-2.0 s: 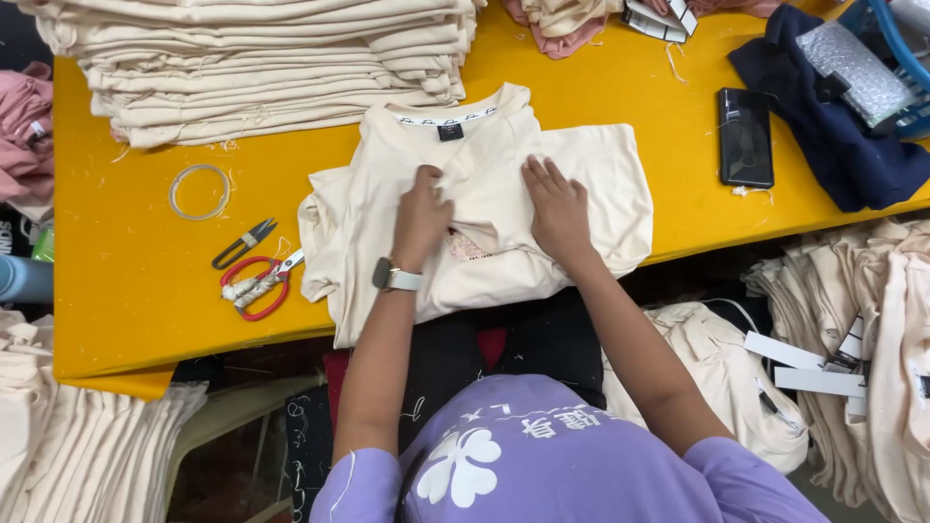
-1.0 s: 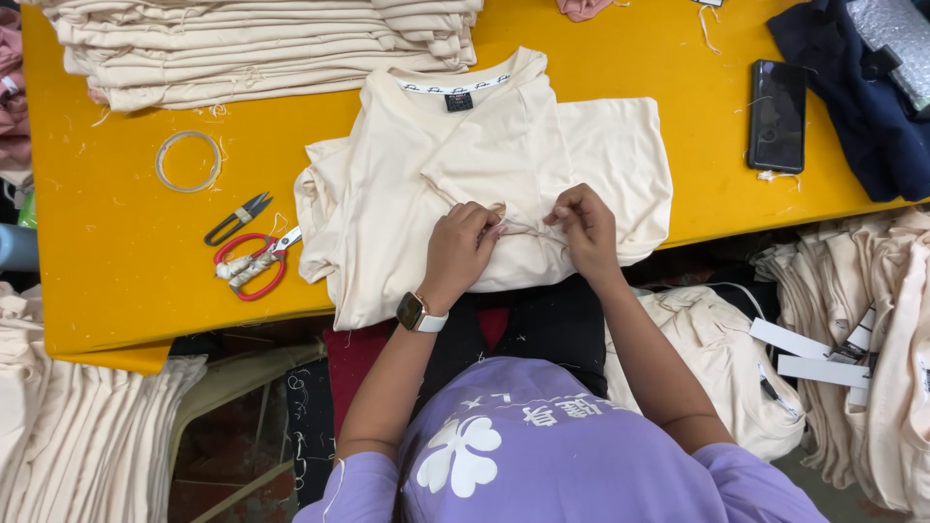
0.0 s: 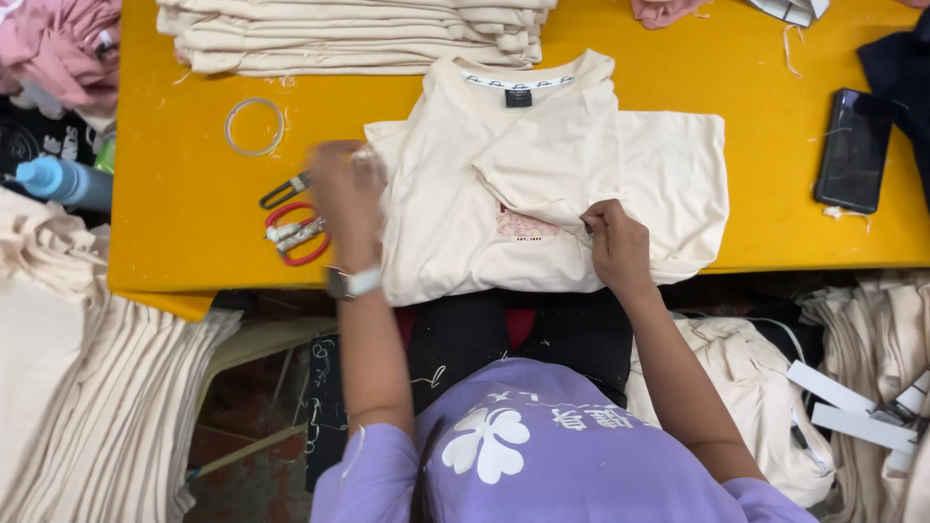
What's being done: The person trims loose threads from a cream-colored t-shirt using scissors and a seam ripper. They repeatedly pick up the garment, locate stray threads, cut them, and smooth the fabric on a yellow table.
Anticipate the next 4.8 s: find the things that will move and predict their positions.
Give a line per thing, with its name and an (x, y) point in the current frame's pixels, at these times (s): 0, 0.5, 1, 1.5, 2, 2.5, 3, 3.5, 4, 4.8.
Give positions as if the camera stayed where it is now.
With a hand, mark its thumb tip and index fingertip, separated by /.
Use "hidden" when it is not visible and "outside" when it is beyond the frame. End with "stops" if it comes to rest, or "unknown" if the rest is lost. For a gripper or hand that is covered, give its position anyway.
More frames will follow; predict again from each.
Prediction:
black thread snips: (288, 189) (520, 191) (573, 213) (348, 151) (296, 188) stops
left hand: (361, 156)/(358, 145) (515, 210)/(513, 181) (565, 216)/(556, 207) (354, 169)/(338, 154) (529, 222)/(534, 202) (517, 225)/(509, 214) (474, 200)/(472, 170) (468, 212)/(468, 169) (475, 213)/(495, 198) (465, 189)/(464, 201)
right hand: (594, 214)/(591, 218) (589, 212)/(588, 214) (591, 214)/(588, 214) (616, 198)/(596, 205) (563, 241)/(562, 226) (660, 235)/(652, 227) (662, 223)/(658, 216) (692, 224)/(678, 218) (689, 223)/(665, 217) (618, 210)/(615, 229)

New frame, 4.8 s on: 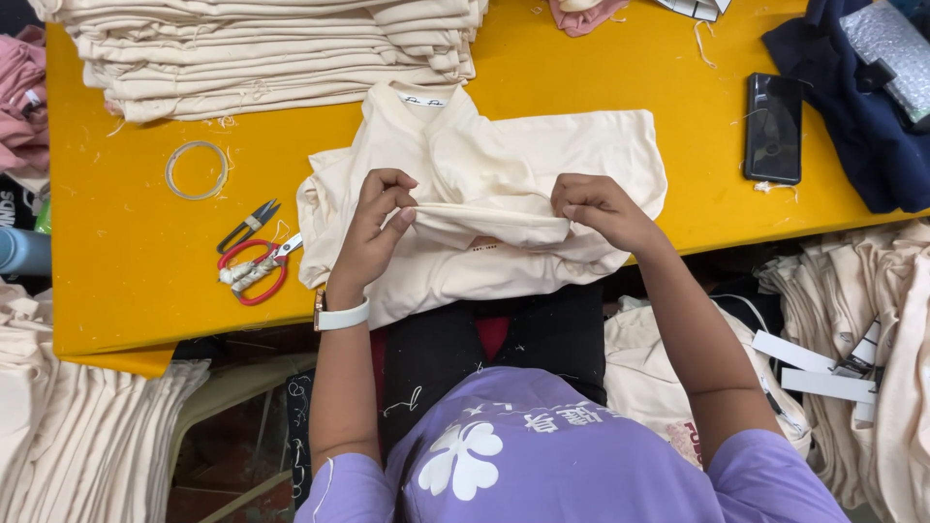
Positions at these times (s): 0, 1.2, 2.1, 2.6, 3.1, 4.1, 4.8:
cream t-shirt: (480, 200) (470, 190) (467, 196) (445, 195) stops
thin tape roll: (196, 170) (196, 170) (190, 168) (445, 205) (456, 230) (450, 230) (429, 226)
left hand: (412, 206)/(413, 217) (467, 220)/(456, 229) (218, 187)/(208, 187) (462, 234)/(454, 223) (466, 251)/(470, 244) stops
right hand: (562, 207)/(563, 226) (502, 206)/(495, 199) (474, 247)/(485, 193) (461, 225)/(456, 201) (488, 212)/(485, 226) (476, 242)/(478, 239) (463, 227)/(464, 226)

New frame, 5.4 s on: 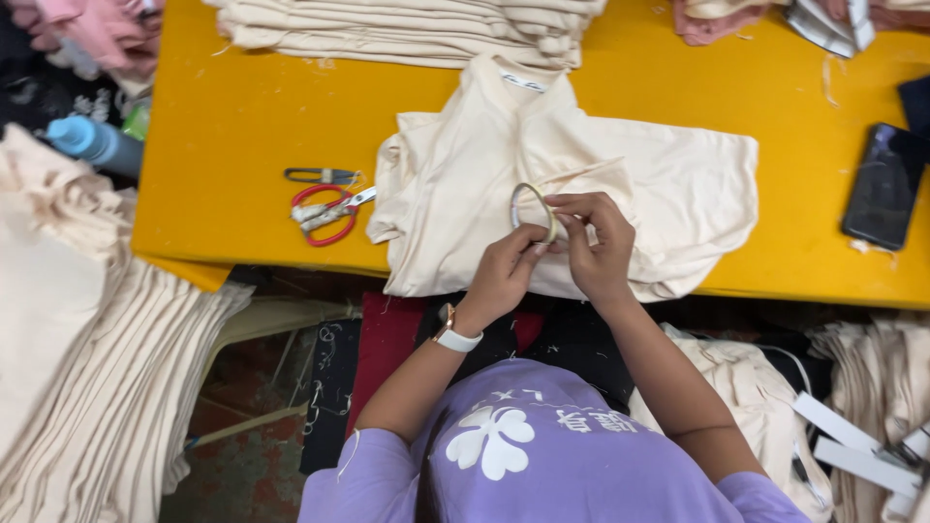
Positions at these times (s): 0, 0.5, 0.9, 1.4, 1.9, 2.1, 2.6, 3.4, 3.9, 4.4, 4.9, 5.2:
cream t-shirt: (552, 186) (552, 186) (552, 186) (552, 186) (552, 186) (552, 186) (552, 186) (548, 182) (547, 193) (557, 191) (535, 151) (547, 166)
black thread snips: (321, 176) (332, 174) (345, 120) (539, 211) (543, 204) (543, 198) (494, 192) (280, 124) (255, 148) stops
thin tape roll: (533, 216) (533, 248) (554, 202) (552, 199) (549, 206) (548, 207) (523, 186) (251, 111) (260, 127) stops
left hand: (547, 243)/(556, 236) (325, 181)/(314, 165) (332, 131)/(337, 115) (552, 234)/(536, 204) (551, 214)/(539, 195) (546, 210)/(533, 194) (516, 195)/(513, 193) (281, 132)/(268, 133) (364, 127)/(357, 112) (392, 105)/(386, 104) (312, 66)/(316, 64) (334, 89)/(338, 62)
right hand: (557, 208)/(554, 211) (546, 213)/(541, 215) (591, 185)/(590, 186) (580, 196)/(575, 193) (570, 200)/(565, 195) (574, 194)/(570, 191) (568, 204)/(572, 212) (550, 250)/(546, 226) (597, 204)/(589, 207) (684, 141)/(692, 119) (492, 54)/outside (421, 191)/(447, 91)

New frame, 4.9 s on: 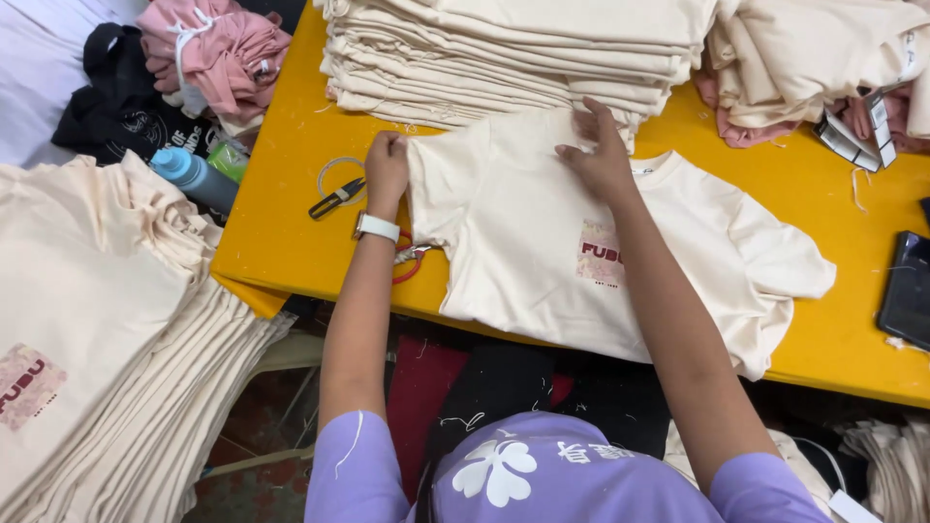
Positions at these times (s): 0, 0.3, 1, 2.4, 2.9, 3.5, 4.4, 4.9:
cream t-shirt: (596, 232) (609, 248) (647, 260) (643, 268) (647, 263) (666, 263) stops
left hand: (399, 140)/(401, 138) (415, 160)/(423, 139) (614, 224)/(619, 216) (555, 301)/(563, 306) (540, 323)/(549, 295) (527, 288)/(534, 263) (539, 314)/(556, 287) (561, 310)/(562, 293)
right hand: (558, 147)/(585, 100) (481, 255)/(513, 172) (599, 343)/(591, 308) (608, 376)/(600, 383) (661, 323)/(663, 325) (704, 313)/(697, 301) (739, 305)/(715, 322) (739, 315)/(706, 337)

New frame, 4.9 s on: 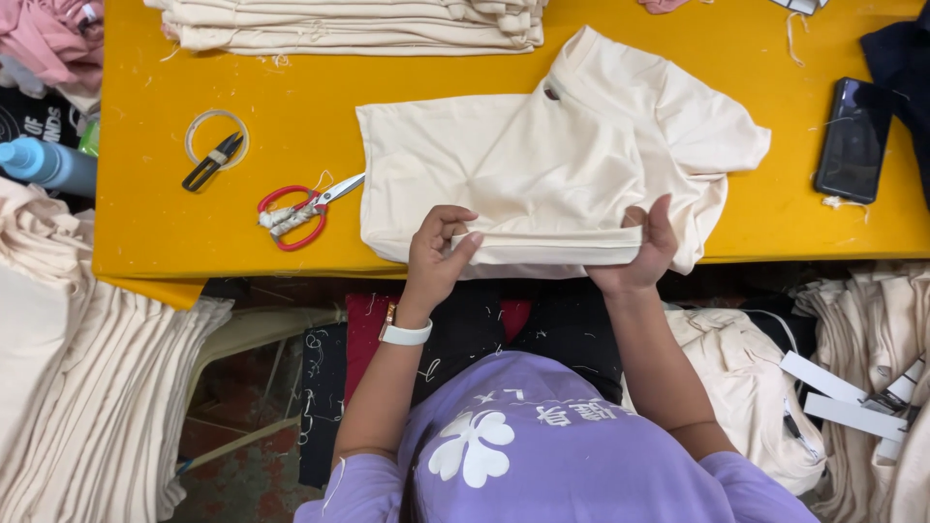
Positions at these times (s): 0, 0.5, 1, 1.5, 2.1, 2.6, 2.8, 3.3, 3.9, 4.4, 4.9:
cream t-shirt: (570, 160) (566, 188) (603, 184) (544, 169) (573, 156) (574, 162) (576, 161) (586, 158) (584, 153) (577, 155) (584, 159)
red-handled scissors: (305, 212) (305, 212) (305, 212) (305, 212) (299, 187) (508, 212) (522, 212) (528, 238) (537, 235) (534, 242) (556, 233)
left hand: (477, 236)/(474, 217) (523, 318)/(546, 303) (551, 267)/(545, 195) (421, 256)/(428, 232) (283, 213)/(270, 196) (514, 242)/(503, 211) (518, 244)/(505, 216) (502, 273)/(502, 245) (512, 271)/(511, 249) (509, 280)/(515, 252) (523, 274)/(528, 239)
right hand: (667, 203)/(634, 234) (606, 210)/(578, 181) (591, 212)/(595, 196) (589, 144)/(617, 97) (552, 189)/(572, 141) (570, 195)/(597, 147) (567, 201)/(592, 156) (555, 207)/(584, 159) (554, 209)/(585, 161) (555, 214)/(583, 169) (566, 207)/(594, 163)

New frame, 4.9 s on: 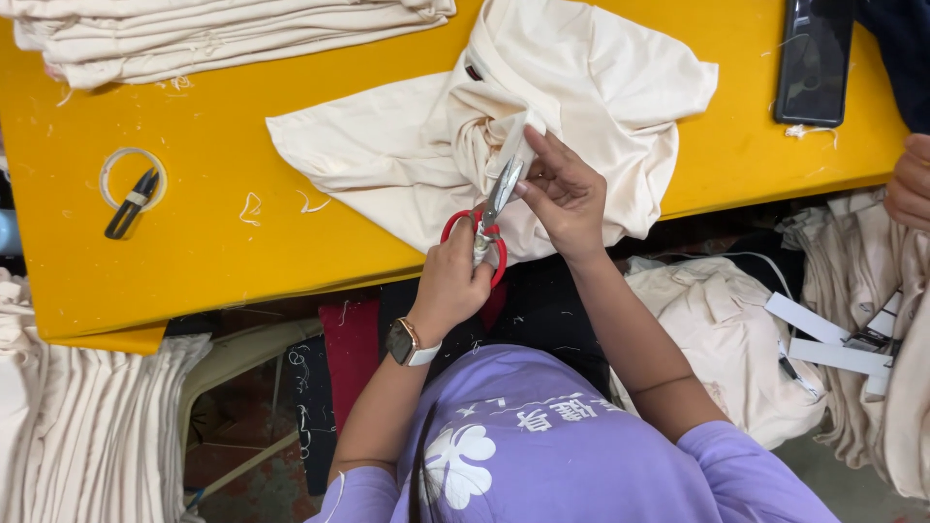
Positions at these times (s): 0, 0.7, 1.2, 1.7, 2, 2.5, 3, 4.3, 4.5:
left hand: (482, 263)/(483, 225) (487, 254)/(483, 217) (491, 261)/(485, 222) (484, 269)/(483, 235) (497, 260)/(487, 233) (493, 265)/(487, 237) (494, 269)/(489, 240) stops

